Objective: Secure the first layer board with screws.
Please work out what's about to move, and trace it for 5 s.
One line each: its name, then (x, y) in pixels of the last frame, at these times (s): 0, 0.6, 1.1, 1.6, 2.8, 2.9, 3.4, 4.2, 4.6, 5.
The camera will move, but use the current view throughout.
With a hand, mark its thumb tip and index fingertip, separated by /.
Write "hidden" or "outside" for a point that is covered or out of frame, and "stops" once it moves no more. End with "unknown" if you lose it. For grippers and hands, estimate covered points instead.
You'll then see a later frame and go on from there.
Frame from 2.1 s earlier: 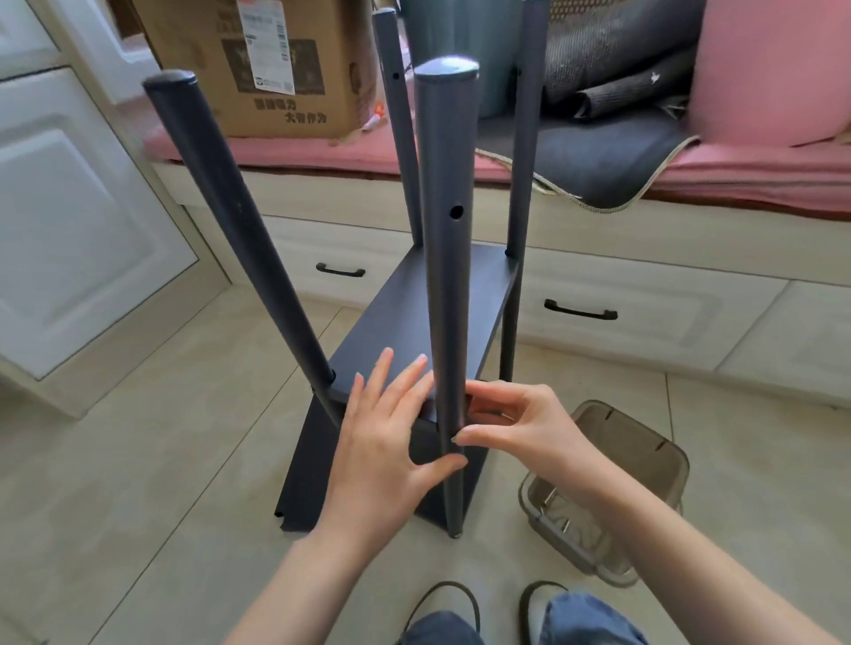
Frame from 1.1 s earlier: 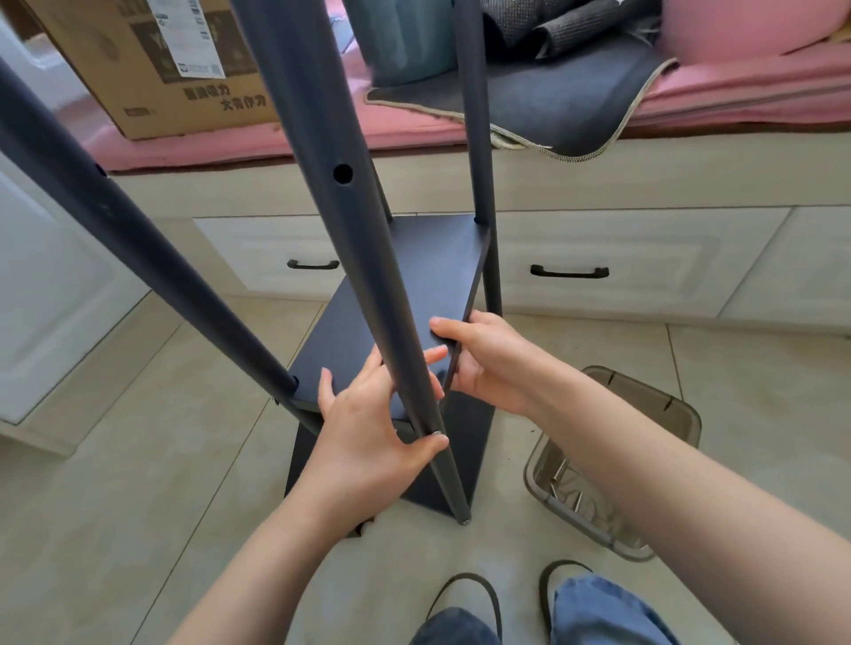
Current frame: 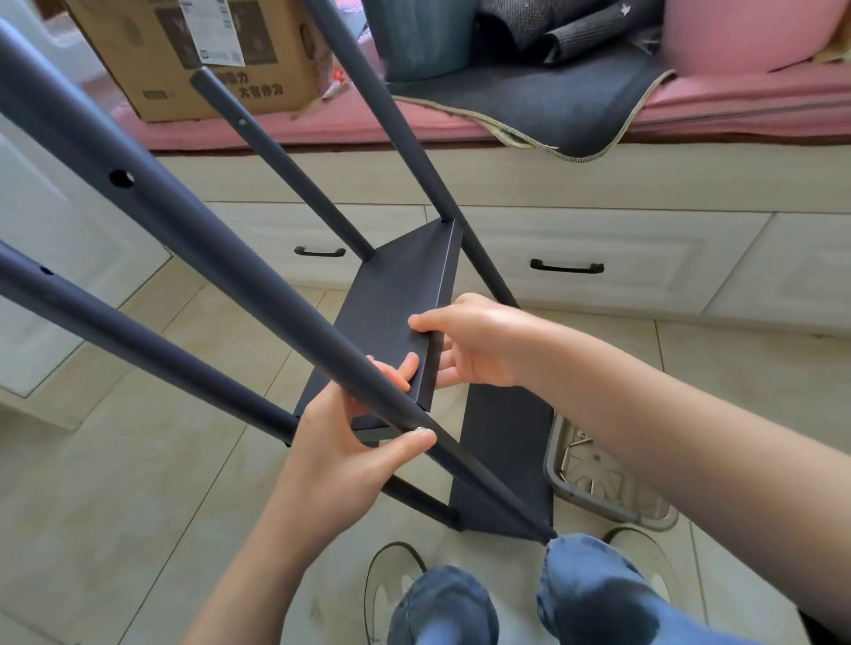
dark metal shelf rack: (392, 319) (400, 314) (431, 295) (436, 297) (336, 371) (332, 378) (313, 402) (317, 419) stops
small silver nut: hidden hidden hidden hidden (402, 416) (384, 423) (363, 444) (338, 470) (329, 489) hidden
left hand: (426, 445)/(402, 409) (410, 418)/(393, 377) (458, 404)/(412, 367) (455, 395)/(411, 367) (340, 465)/(319, 447) (334, 473)/(313, 455) (308, 495)/(293, 482) (310, 520)/(301, 501) (315, 509)/(312, 477) (317, 508)/(315, 477)
right hand: (409, 325)/(409, 333) (600, 407)/(595, 416) (635, 443)/(627, 441) (640, 436)/(634, 436) (399, 423)/(397, 415) (384, 428)/(382, 423) (343, 450)/(340, 450) (339, 473)/(336, 476) (333, 491)/(328, 490) (320, 501)/(317, 507)

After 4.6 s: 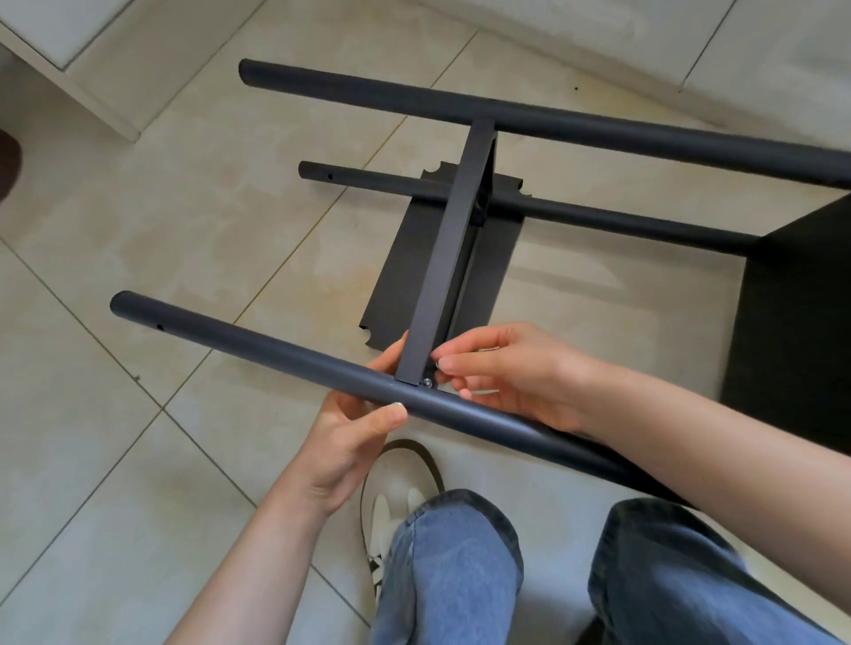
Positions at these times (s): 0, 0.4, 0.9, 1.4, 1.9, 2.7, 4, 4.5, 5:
right hand: (440, 370)/(433, 366) (415, 371)/(407, 372) (420, 371)/(411, 379) (420, 375)/(408, 377) (414, 369)/(399, 392) (404, 372)/(406, 398) (417, 372)/(416, 386) (418, 378)/(422, 388) (421, 376)/(430, 387)

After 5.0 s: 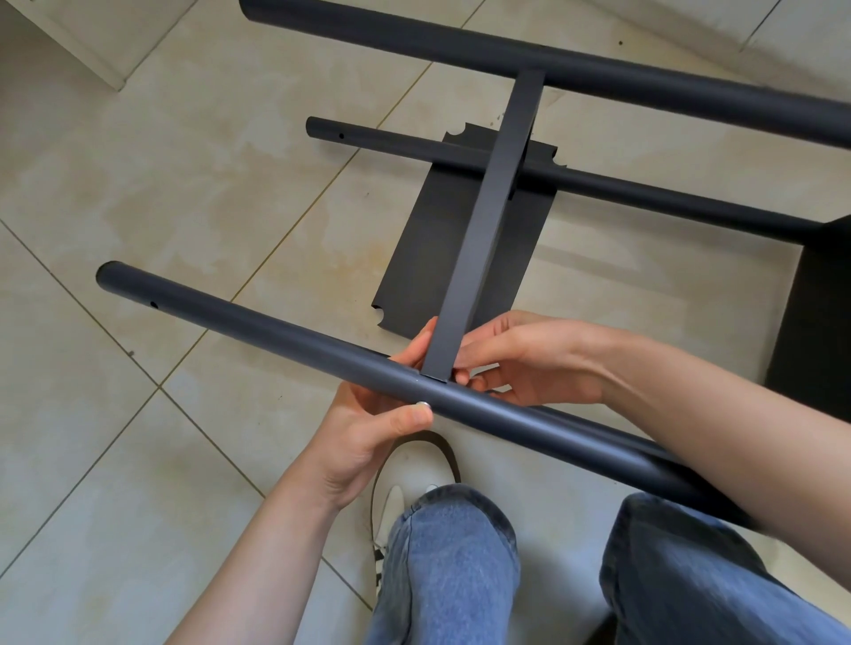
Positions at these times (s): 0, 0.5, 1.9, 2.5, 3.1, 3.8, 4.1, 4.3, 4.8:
right hand: (444, 370)/(458, 385) (444, 374)/(444, 384) (424, 369)/(419, 383) (440, 369)/(442, 385) (440, 373)/(445, 390) (434, 371)/(444, 388) (428, 376)/(449, 393) (435, 372)/(443, 382) (433, 370)/(443, 391)

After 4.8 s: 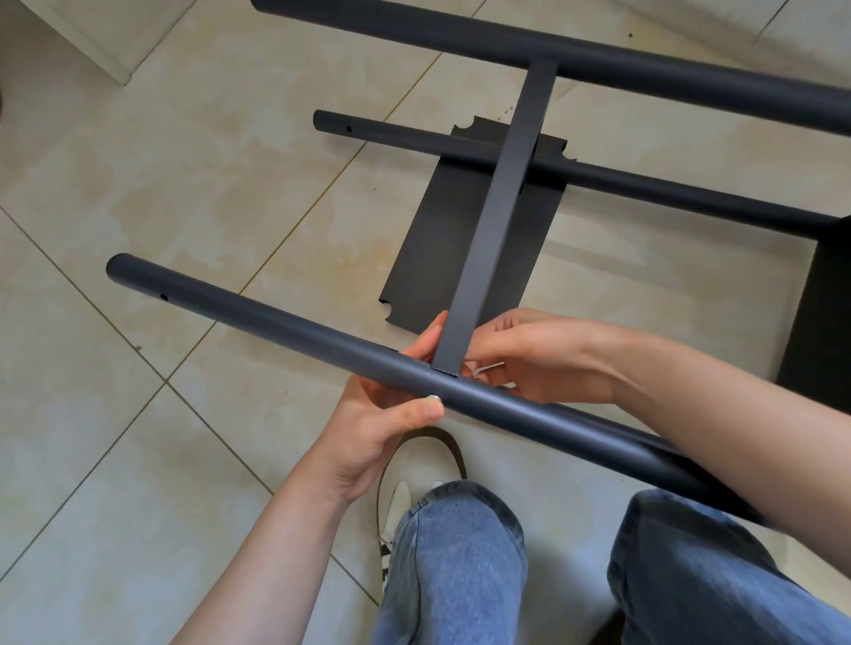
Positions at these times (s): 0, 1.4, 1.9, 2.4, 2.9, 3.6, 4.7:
left hand: (464, 406)/(452, 324) (451, 414)/(460, 336) (456, 417)/(453, 331) (451, 411)/(456, 330) (452, 416)/(449, 335) (439, 372)/(447, 336) unknown
right hand: (442, 365)/(453, 386) (445, 368)/(446, 381) (444, 366)/(457, 388) (435, 364)/(445, 384) (447, 352)/(440, 374) (474, 331)/(464, 339) unknown

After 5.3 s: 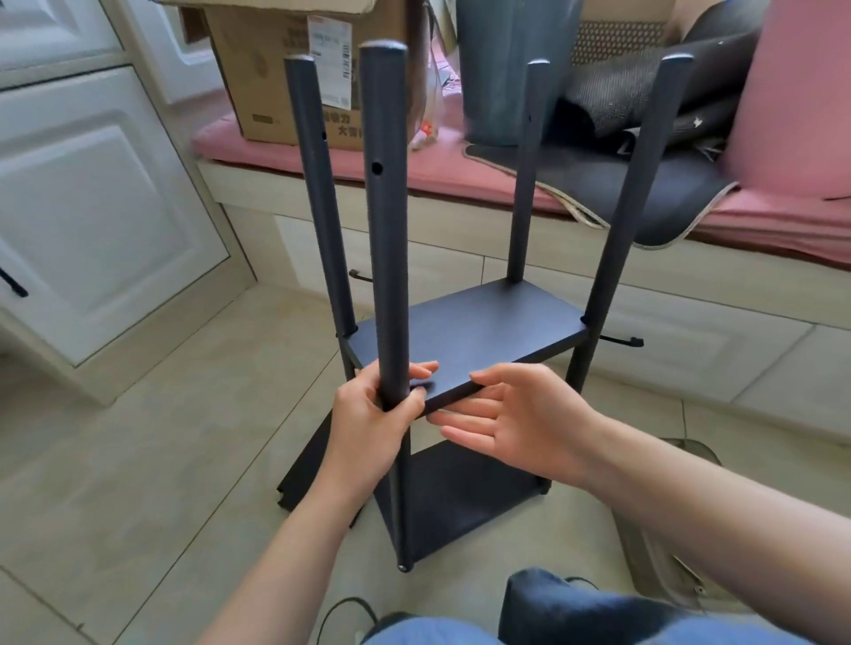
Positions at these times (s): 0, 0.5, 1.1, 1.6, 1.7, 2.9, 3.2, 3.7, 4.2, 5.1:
dark metal shelf rack: (459, 336) (498, 368) (511, 370) (523, 373) (525, 374) (522, 371) (513, 365) (522, 370) (501, 366) (558, 374)
left hand: (418, 391)/(428, 380) (407, 455)/(438, 419) (392, 425)/(418, 362) (410, 420)/(371, 399) (437, 437)/(421, 419) (605, 423)/(629, 435) (605, 415)/(612, 420) (603, 416)/(613, 420) (602, 408)/(595, 412) (616, 410)/(639, 426)
right hand: (465, 385)/(439, 389) (631, 397)/(639, 396) (638, 378)/(642, 382) (664, 378)/(652, 395) (670, 361)/(658, 368) (653, 359)/(655, 371) (641, 357)/(645, 371) (641, 370)/(647, 368) (699, 539)/(692, 534) (653, 580)/(650, 569)

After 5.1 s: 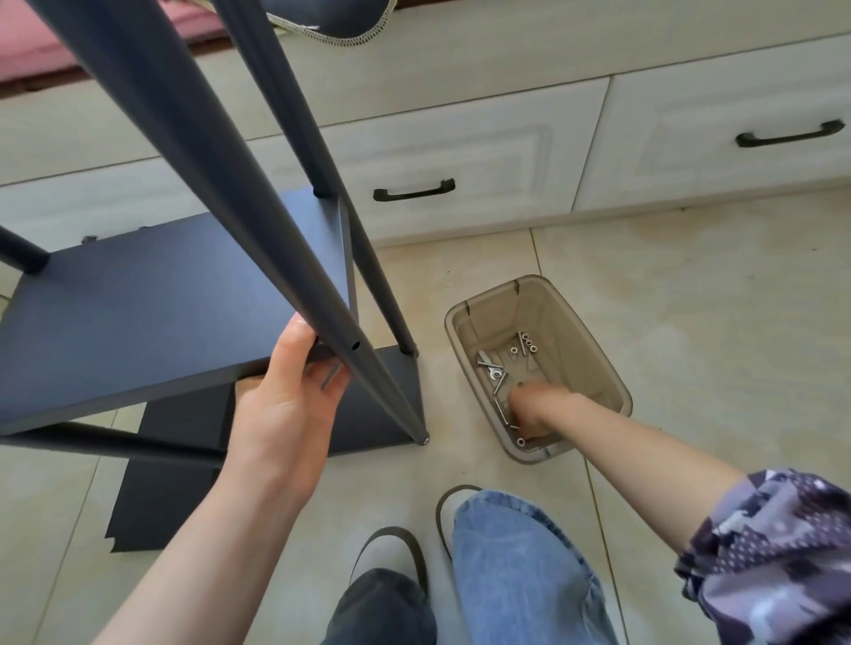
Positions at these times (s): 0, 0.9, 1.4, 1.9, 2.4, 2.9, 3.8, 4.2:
dark metal shelf rack: (160, 313) (132, 326) (140, 328) (139, 328) (144, 325) (150, 326) (157, 321) (157, 320)
left hand: (318, 314)/(348, 325) (271, 331)/(327, 319) (288, 326)/(319, 322) (287, 325)/(311, 323) (289, 325)/(316, 327) (296, 331)/(322, 328) (298, 330)/(331, 327) (302, 332)/(332, 328)
right hand: (526, 431)/(525, 419) (376, 391)/(380, 404) (367, 385)/(372, 402) (374, 379)/(376, 396) (353, 401)/(361, 383) (373, 396)/(366, 385) (372, 396)/(366, 386) (370, 389)/(367, 388)

